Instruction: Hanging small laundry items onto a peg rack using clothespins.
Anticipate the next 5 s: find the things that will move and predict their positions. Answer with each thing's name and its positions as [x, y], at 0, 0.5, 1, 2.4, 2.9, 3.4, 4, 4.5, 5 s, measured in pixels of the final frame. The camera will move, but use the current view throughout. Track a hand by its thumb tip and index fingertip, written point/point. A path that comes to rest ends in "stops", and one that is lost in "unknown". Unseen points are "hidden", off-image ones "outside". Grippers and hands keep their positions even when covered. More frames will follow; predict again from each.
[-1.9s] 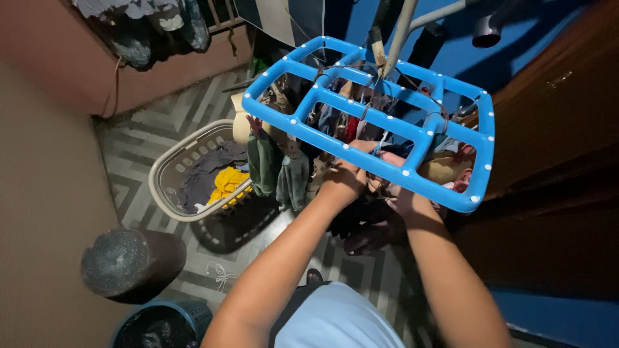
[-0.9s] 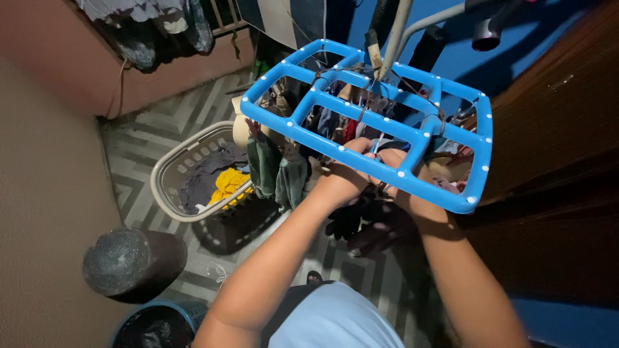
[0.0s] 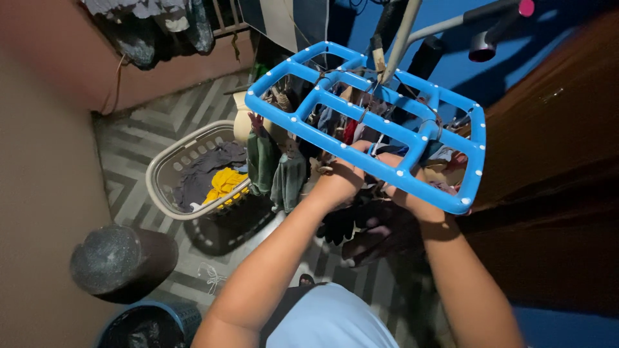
left hand: [366, 158]/[371, 146] [368, 160]/[376, 147] [372, 165]/[381, 148] [374, 165]/[376, 147] [373, 163]/[375, 150] [374, 160]/[378, 152] [377, 163]/[381, 150] [385, 169]/[380, 152] [381, 165]/[383, 151]
right hand: [380, 178]/[377, 177] [386, 175]/[377, 169] [388, 180]/[379, 176] [386, 170]/[386, 177] [388, 175]/[386, 174] [392, 173]/[388, 171] [392, 169]/[386, 177] [392, 170]/[394, 161] [396, 176]/[396, 170]

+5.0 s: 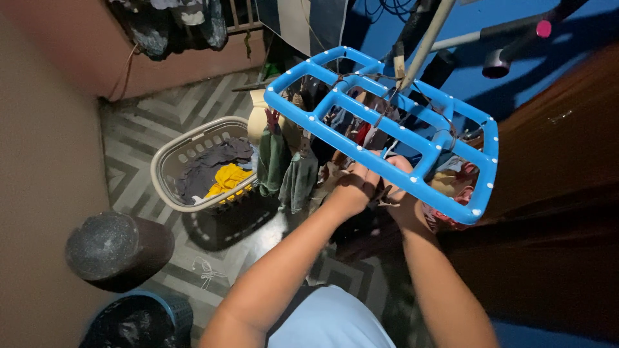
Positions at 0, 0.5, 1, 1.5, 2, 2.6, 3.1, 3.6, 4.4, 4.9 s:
small blue clothespin: [382, 155] [387, 158] [384, 155] [368, 164] [352, 172] [354, 176] [353, 178] [353, 181] [318, 233] [220, 323]
left hand: [378, 168]/[379, 155] [379, 167]/[375, 166] [377, 172]/[382, 157] [369, 165]/[372, 159] [373, 172]/[369, 165] [374, 175]/[368, 166] [367, 173]/[364, 159] [372, 181]/[363, 174] [315, 242]/[319, 220] [236, 321]/[222, 296]
right hand: [392, 180]/[391, 174] [417, 227]/[413, 221] [421, 231]/[415, 227] [423, 236]/[414, 235] [388, 168]/[380, 174] [388, 167]/[382, 174] [377, 175]/[381, 173] [382, 177]/[382, 176] [357, 243]/[357, 242] [220, 311]/[213, 307]

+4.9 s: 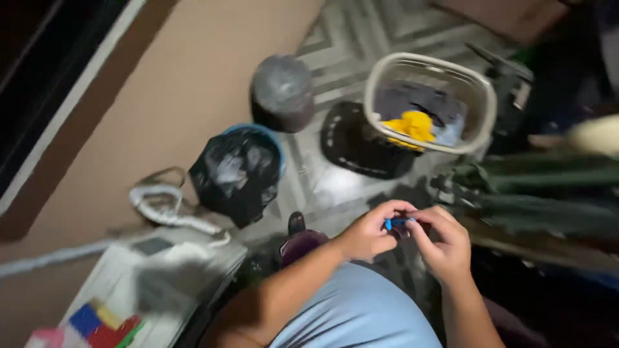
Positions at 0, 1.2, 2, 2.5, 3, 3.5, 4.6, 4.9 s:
small blue clothespin: [394, 224] [75, 182] outside stops
card of multicolored clothespins: [104, 327] [104, 327] [104, 327] [47, 261] [16, 287] outside outside outside
red clothespin: hidden [76, 294] [76, 294] [68, 287] [58, 279] [65, 284] [97, 302] [116, 305]
left hand: [397, 234]/[412, 210] [172, 182]/[155, 174] [3, 343]/outside [38, 297]/[10, 303] [29, 310]/[24, 296] [19, 326]/[12, 310] [81, 299]/[66, 290] [98, 328]/[98, 314]
right hand: [411, 222]/[412, 214] [237, 185]/[238, 191] [95, 265]/[82, 252] [70, 269]/[76, 259] [45, 288]/[38, 288] [46, 293]/[43, 288] [83, 328]/[63, 311] outside/[52, 333]

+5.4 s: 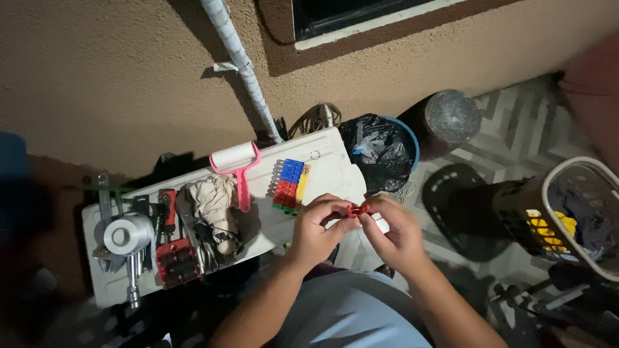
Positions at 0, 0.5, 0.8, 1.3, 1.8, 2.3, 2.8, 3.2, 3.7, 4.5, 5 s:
red clothespin: [357, 211] [360, 214] [360, 213] [365, 215] [372, 224] [384, 238] [365, 232] [364, 229] [398, 245] [378, 246] [373, 250]
left hand: [357, 224]/[353, 210] [358, 218]/[353, 209] [362, 224]/[357, 215] [362, 224]/[362, 215] [366, 227]/[365, 213] [385, 247]/[386, 228] [378, 240]/[372, 226] [368, 232]/[363, 224] [391, 255]/[393, 236] [388, 254]/[385, 242] [373, 250]/[372, 237]
right hand: [361, 217]/[362, 211] [363, 221]/[369, 216] [366, 222]/[371, 216] [369, 224]/[373, 217] [378, 229]/[383, 209] [397, 243]/[399, 231] [370, 247]/[378, 232] [368, 243]/[374, 232] [406, 249]/[402, 248] [383, 260]/[391, 252] [381, 261]/[387, 249]

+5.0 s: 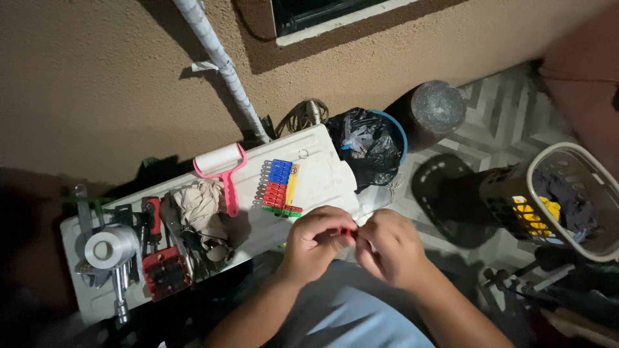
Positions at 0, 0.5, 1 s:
red clothespin: [348, 233] [307, 257] [292, 214]
left hand: [349, 234]/[347, 221] [296, 276]/[297, 255] [296, 225]/[288, 211]
right hand: [361, 244]/[363, 230] [326, 271]/[332, 241] [300, 222]/[300, 208]

